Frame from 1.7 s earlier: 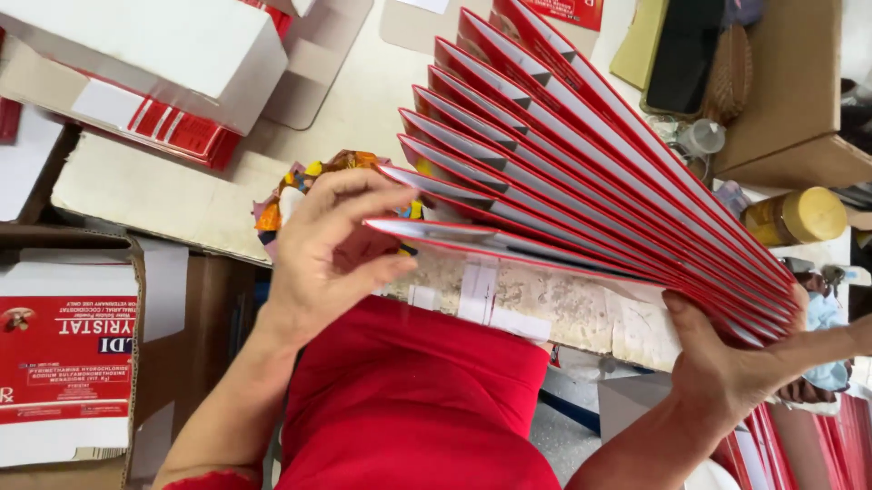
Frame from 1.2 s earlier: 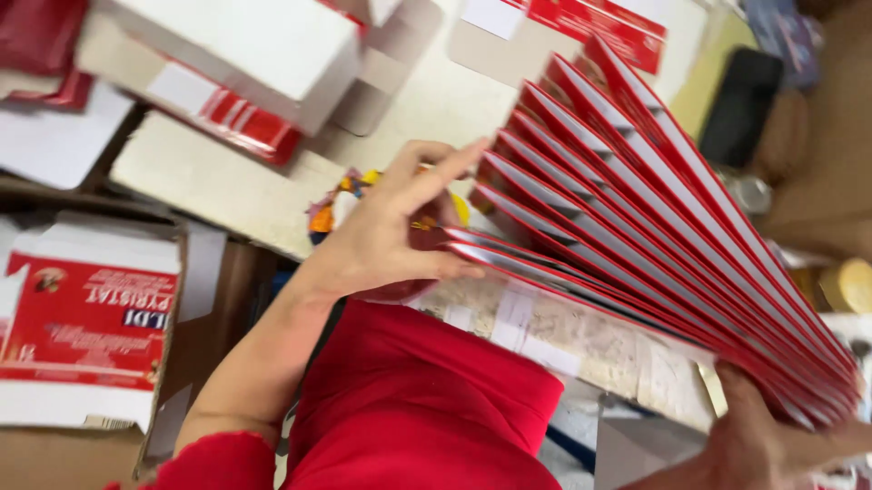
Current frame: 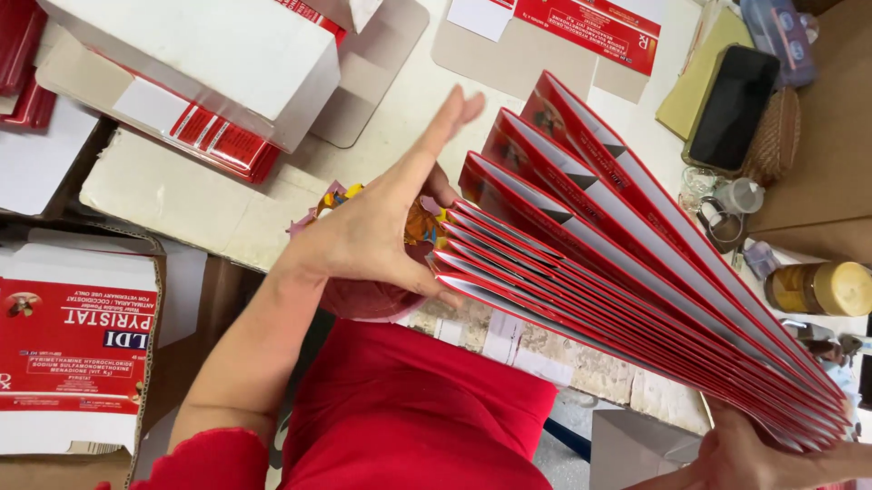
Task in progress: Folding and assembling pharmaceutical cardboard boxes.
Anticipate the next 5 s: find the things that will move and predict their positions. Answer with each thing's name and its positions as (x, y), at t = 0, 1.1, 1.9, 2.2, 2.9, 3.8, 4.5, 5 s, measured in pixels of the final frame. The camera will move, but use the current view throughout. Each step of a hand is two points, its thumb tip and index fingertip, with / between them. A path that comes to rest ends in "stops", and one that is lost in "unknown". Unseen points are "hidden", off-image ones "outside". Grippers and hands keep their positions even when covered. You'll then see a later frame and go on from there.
stack of folded red cartons: (627, 272) (519, 274) (496, 277) (491, 276) (489, 268) (488, 272) (462, 335) (462, 335)
single red and white carton blank: (559, 34) (559, 34) (545, 21) (547, 31) (540, 33) (549, 25) (471, 217) (611, 273)
left hand: (449, 304)/(448, 87) (412, 174)/(421, 103) (508, 242)/(497, 187) (506, 241)/(495, 186) (503, 236)/(489, 184) (505, 238)/(492, 182) (496, 224)/(492, 177) (452, 193)/(468, 150)
right hand: (716, 370)/(863, 371) (593, 262)/(685, 214) (522, 103)/(512, 34) (527, 111)/(498, 41) (533, 108)/(511, 41) (527, 96)/(507, 29) (566, 306)/(588, 243) (771, 283)/outside

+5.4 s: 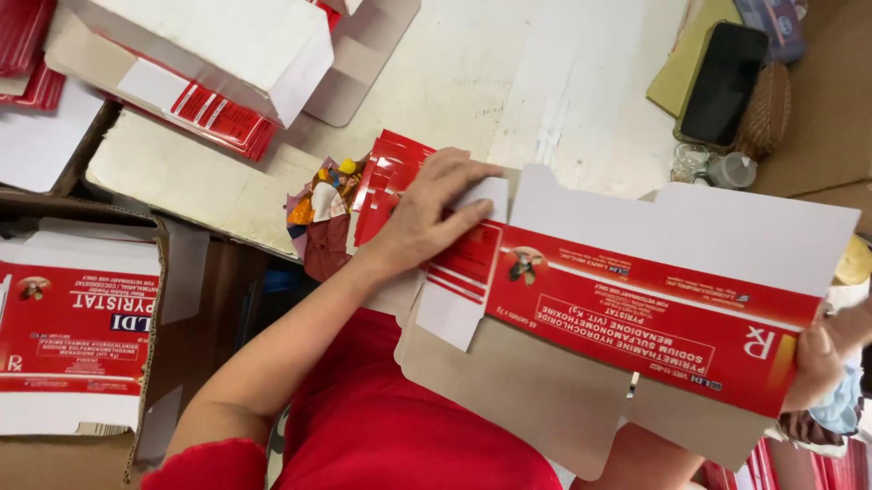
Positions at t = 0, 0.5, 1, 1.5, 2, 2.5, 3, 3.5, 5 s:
single red and white carton blank: (613, 313) (464, 264) (493, 261) (516, 270) (485, 265) (494, 272) (487, 271) (465, 258) (507, 297)
left hand: (484, 208)/(493, 163) (360, 161)/(393, 169) (425, 217)/(414, 136) (457, 283)/(438, 199) (456, 285)/(429, 201) (457, 283)/(427, 201) (460, 274)/(418, 225) (443, 277)/(408, 234) (519, 286)/(510, 280)
right hand: (681, 279)/(763, 240) (576, 262)/(677, 230) (560, 263)/(652, 232) (602, 265)/(682, 225) (793, 369)/(782, 341) (669, 282)/(650, 256) (573, 246)/(568, 213) (536, 241)/(527, 214) (577, 283)/(582, 194)

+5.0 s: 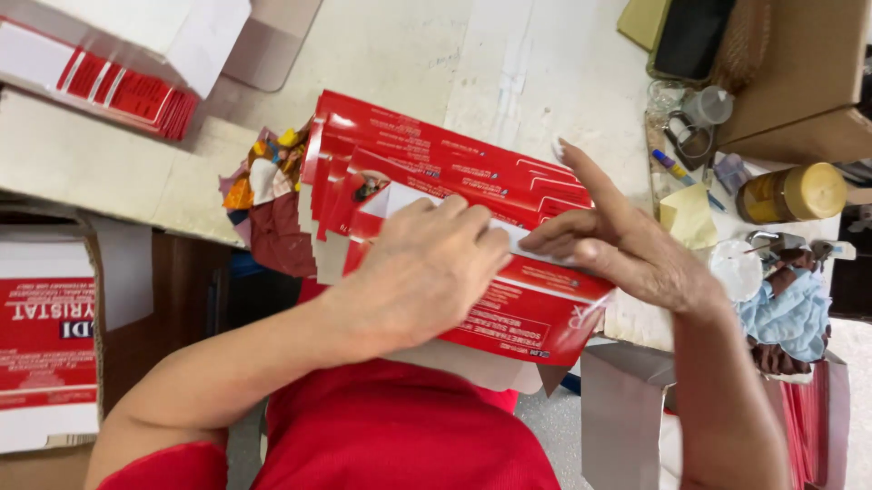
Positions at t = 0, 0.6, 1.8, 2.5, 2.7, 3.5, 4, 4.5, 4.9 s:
stack of folded red cartons: (456, 184) (457, 226) (601, 193) (525, 139) (514, 155) (489, 153) (534, 109) (528, 144) (535, 190)
single red and white carton blank: (484, 279) (429, 246) hidden hidden hidden hidden hidden hidden hidden
multicolored cloth pad: (270, 197) (270, 197) (270, 197) (270, 197) (270, 197) (270, 197) (270, 197) (237, 146) (478, 89)
left hand: (496, 267)/(486, 260) (429, 241)/(445, 127) (576, 222)/(542, 177) (499, 203)/(541, 52) (525, 190)/(565, 121) (373, 212)/outside (378, 202)/outside (219, 148)/(209, 107) (487, 103)/(494, 37)
right hand: (559, 258)/(561, 157) (498, 265)/(536, 121) (635, 153)/(663, 65) (867, 301)/(865, 122) (595, 294)/(758, 85) (590, 274)/(736, 89) (632, 222)/(810, 83) (626, 243)/(790, 109) (621, 251)/(763, 115)

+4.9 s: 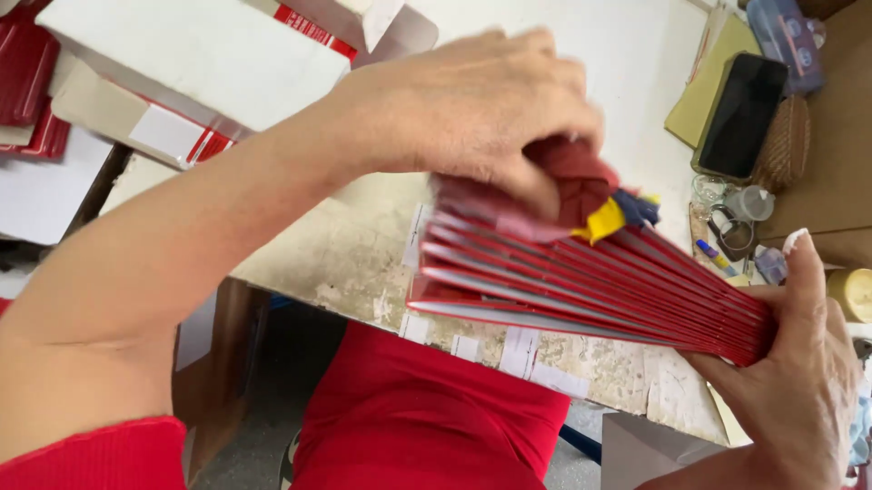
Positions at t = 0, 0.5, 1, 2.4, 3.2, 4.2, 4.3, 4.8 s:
stack of folded red cartons: (593, 279) (600, 295) (604, 269) (599, 255) (610, 241) (632, 164) (630, 167) (633, 173)
multicolored cloth pad: (552, 191) (568, 204) (502, 146) (566, 177) (411, 137) (457, 274) stops
left hand: (569, 210)/(578, 157) (577, 232)/(596, 213) (503, 138)/(542, 144) (581, 179)/(589, 159) (437, 86)/(438, 76) (496, 195)/(473, 109) (489, 205)/(469, 133) (494, 194)/(443, 59)
right hand: (671, 342)/(812, 238) (690, 342)/(846, 242) (695, 344)/(854, 245) (677, 334)/(846, 236) (690, 323)/outside (682, 266)/outside (685, 266)/outside (693, 273)/outside

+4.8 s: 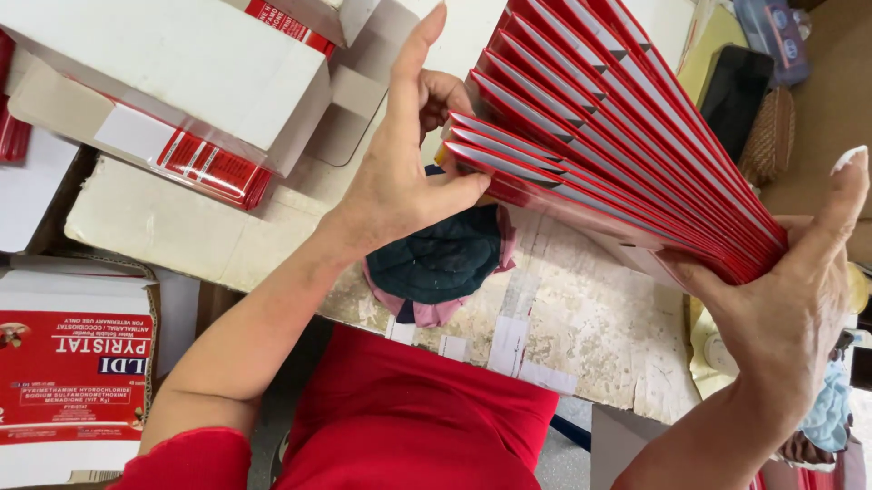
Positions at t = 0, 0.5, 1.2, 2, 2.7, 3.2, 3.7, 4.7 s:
stack of folded red cartons: (613, 157) (618, 158) (611, 166) (633, 187) (236, 76) (426, 236) (433, 258) (441, 279)
multicolored cloth pad: (439, 252) (439, 252) (439, 252) (439, 252) (439, 252) (805, 260) (609, 194) (619, 193)
left hand: (480, 178)/(428, 42) (496, 196)/(468, 93) (482, 213)/(484, 47) (505, 162)/(505, 69) (256, 146)/(154, 72) (336, 291)/(251, 215) (330, 308)/(261, 240) (342, 318)/(292, 249)
right hand: (673, 257)/(861, 181) (677, 262)/(867, 190) (669, 269)/(866, 200) (685, 299)/outside (590, 221)/(596, 185) (720, 256)/(768, 237) (665, 212)/(652, 116) (678, 222)/(635, 126)

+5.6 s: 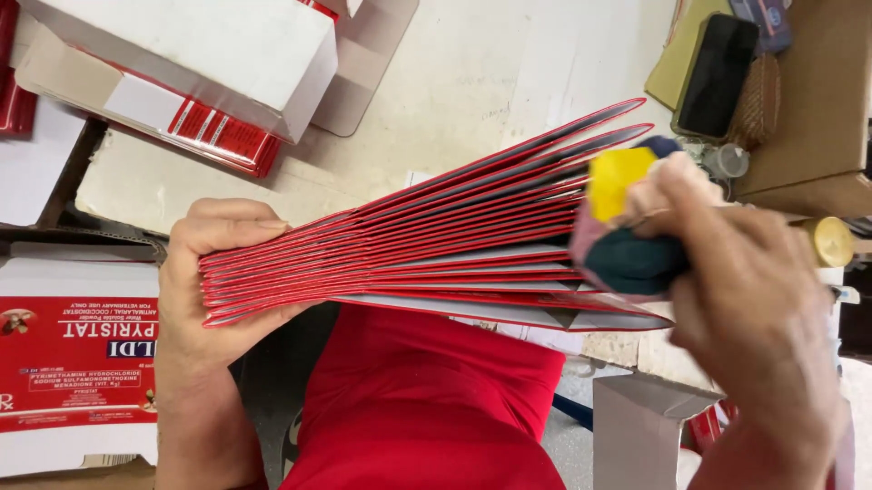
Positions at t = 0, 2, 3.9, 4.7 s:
stack of folded red cartons: (429, 245) outside (128, 88) (96, 124)
multicolored cloth pad: (640, 218) (513, 208) stops
long white box: hidden (501, 0) outside (186, 72)
left hand: (329, 296)/(263, 231) outside (10, 105)/outside (36, 136)/outside
right hand: (698, 270)/(669, 178) (465, 39)/outside unknown

